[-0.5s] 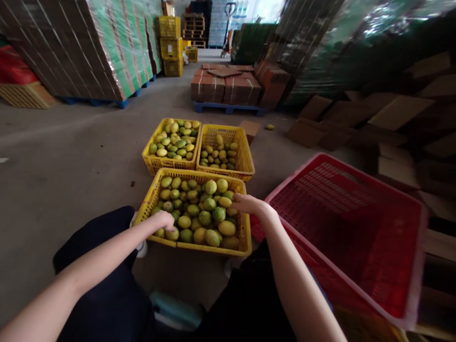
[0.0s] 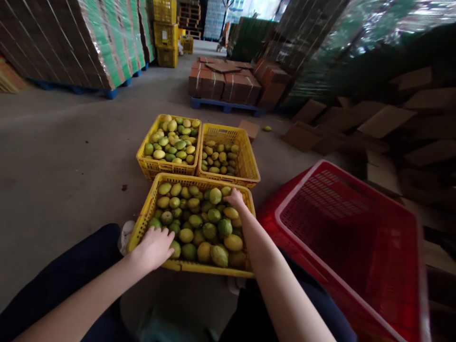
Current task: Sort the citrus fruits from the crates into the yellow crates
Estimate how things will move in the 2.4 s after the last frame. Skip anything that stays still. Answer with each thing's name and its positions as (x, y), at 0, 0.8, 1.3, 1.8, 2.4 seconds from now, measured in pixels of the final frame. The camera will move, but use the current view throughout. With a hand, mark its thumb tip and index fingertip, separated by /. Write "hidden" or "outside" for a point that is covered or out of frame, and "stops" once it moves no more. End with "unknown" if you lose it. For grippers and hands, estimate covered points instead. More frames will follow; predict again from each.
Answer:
large bumpy yellow lemon: hidden (213, 216) (163, 176) (179, 175) (205, 187)
small yellow lemon: hidden hidden (229, 210) (231, 203) (237, 184)
left hand: (170, 246)/(170, 236) (219, 235)/(220, 197) (153, 162)/(164, 163) (188, 173)/(183, 165) (225, 207)/(209, 171)
right hand: (223, 198)/(224, 191) (218, 198)/(201, 211) (229, 217)/(228, 209) unknown

